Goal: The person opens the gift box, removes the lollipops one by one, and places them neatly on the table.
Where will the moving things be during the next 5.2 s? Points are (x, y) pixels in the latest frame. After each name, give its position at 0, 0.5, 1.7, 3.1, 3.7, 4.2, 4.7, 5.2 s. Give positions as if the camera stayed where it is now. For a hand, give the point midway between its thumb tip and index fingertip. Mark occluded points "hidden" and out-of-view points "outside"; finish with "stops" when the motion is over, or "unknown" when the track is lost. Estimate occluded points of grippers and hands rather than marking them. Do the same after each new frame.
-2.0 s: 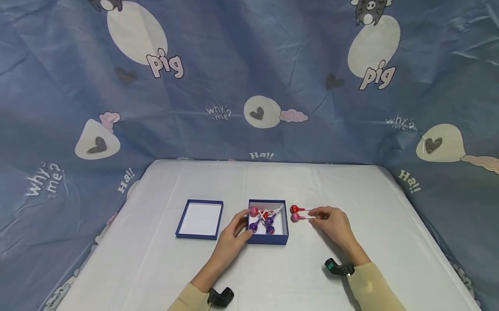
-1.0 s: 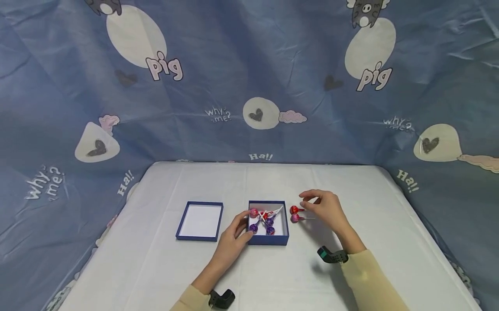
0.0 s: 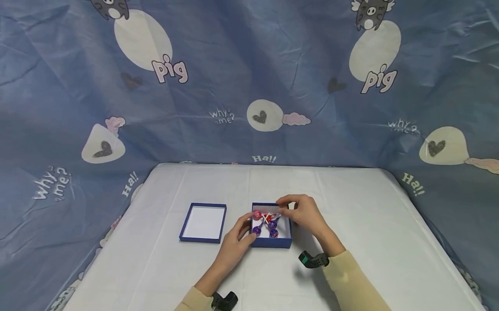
purple lollipop: (257, 230) (257, 230) (257, 230) (258, 232) (259, 226) (263, 218) (273, 212) (289, 211)
right hand: (273, 207) (266, 212) (264, 215) (259, 223) (262, 217) (268, 208) (280, 203) (296, 204)

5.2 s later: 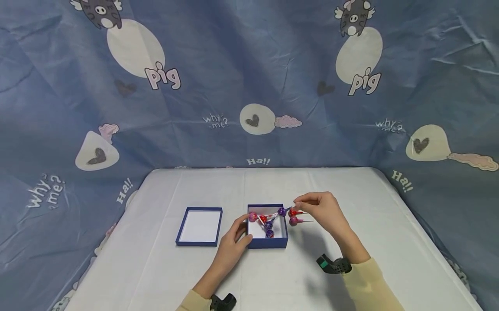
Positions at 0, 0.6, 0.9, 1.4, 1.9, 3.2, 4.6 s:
purple lollipop: (283, 211) (294, 220) (296, 224) (294, 228) stops
right hand: (290, 204) (302, 212) (303, 217) (302, 222) (307, 227) (307, 229) (309, 225)

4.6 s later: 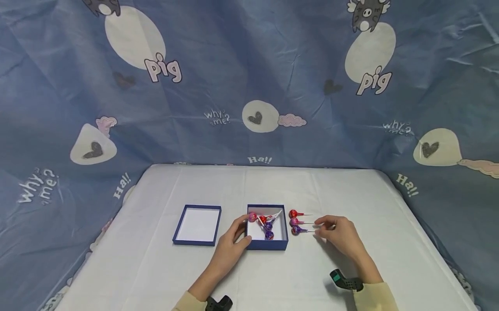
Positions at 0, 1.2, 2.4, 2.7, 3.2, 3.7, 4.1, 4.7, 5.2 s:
right hand: (311, 228) (294, 214) (261, 215) (255, 218) (252, 219) (251, 220) (255, 224) (263, 227) (265, 233)

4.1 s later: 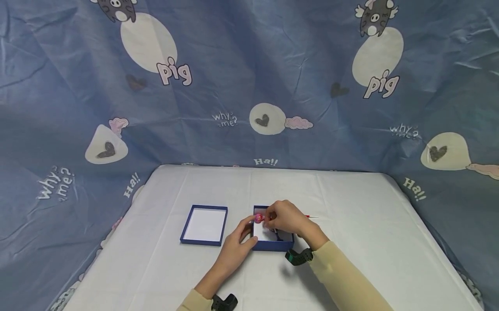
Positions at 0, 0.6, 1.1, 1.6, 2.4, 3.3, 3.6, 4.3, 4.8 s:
purple lollipop: (278, 236) (281, 237) (278, 237) (275, 237) (273, 228) (278, 223) (281, 223) (288, 221) (295, 224)
right hand: (261, 225) (269, 228) (271, 234) (274, 230) (276, 224) (282, 220) (285, 219) (292, 218) (298, 220)

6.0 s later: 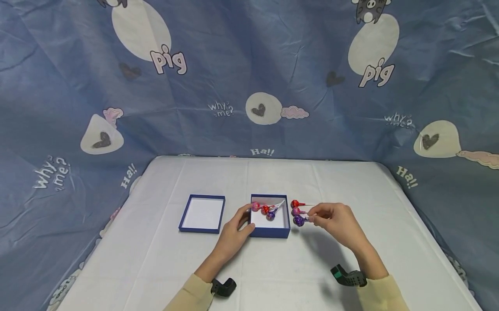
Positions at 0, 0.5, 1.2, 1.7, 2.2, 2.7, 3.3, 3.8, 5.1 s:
right hand: (304, 217) (304, 223) (303, 226) (306, 227) (309, 229) (309, 230) (309, 230) (309, 231) (304, 216)

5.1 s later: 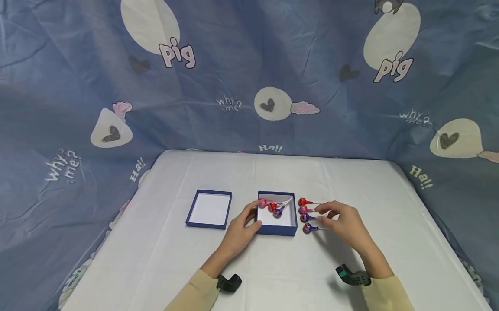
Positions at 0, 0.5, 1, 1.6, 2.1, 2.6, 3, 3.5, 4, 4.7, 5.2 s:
right hand: (312, 215) (297, 206) (284, 203) (279, 204) (280, 206) (279, 205) (277, 209) (276, 211) (275, 210) stops

